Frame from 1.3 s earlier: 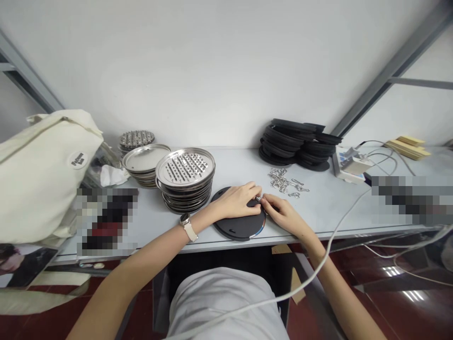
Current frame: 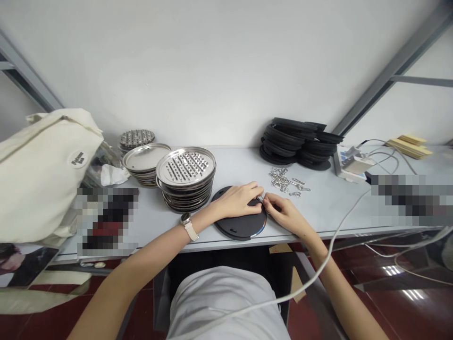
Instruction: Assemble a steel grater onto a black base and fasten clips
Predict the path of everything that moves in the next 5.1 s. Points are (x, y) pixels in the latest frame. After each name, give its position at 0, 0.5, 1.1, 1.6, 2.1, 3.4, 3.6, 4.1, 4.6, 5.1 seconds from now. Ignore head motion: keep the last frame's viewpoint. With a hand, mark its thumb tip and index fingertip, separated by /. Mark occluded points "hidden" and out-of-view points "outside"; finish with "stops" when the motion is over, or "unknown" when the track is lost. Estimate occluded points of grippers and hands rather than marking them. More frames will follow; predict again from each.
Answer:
left hand: (260, 206)/(259, 202) (260, 205)/(258, 202) (260, 205)/(257, 200) (260, 204)/(257, 202) (260, 205)/(257, 202) (261, 205)/(259, 203) (261, 206)/(259, 204) (262, 206)/(259, 203) (259, 203)/(260, 201) (259, 203)/(262, 193)

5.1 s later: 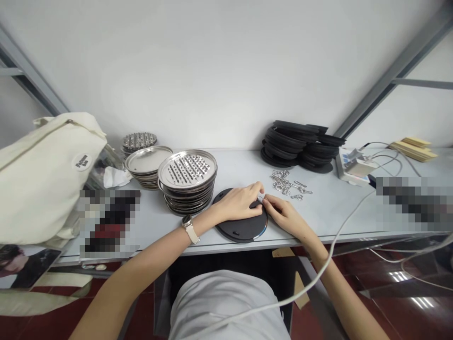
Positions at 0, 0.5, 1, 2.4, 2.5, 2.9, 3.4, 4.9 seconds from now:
left hand: (261, 206)/(263, 195) (262, 208)/(257, 203) (262, 208)/(259, 204) (263, 209)/(268, 202) (263, 208)/(268, 202) (262, 208)/(268, 203) (262, 208)/(270, 198) (263, 208)/(270, 192)

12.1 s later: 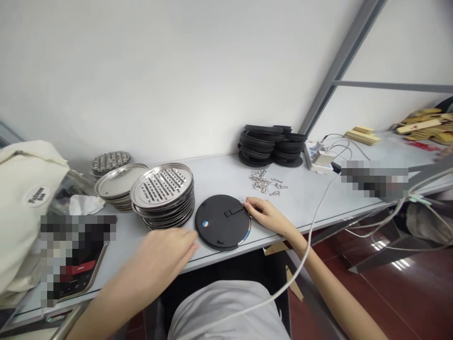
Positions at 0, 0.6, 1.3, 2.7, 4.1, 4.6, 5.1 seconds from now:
left hand: (193, 241)/(188, 252) (242, 211)/(237, 204) stops

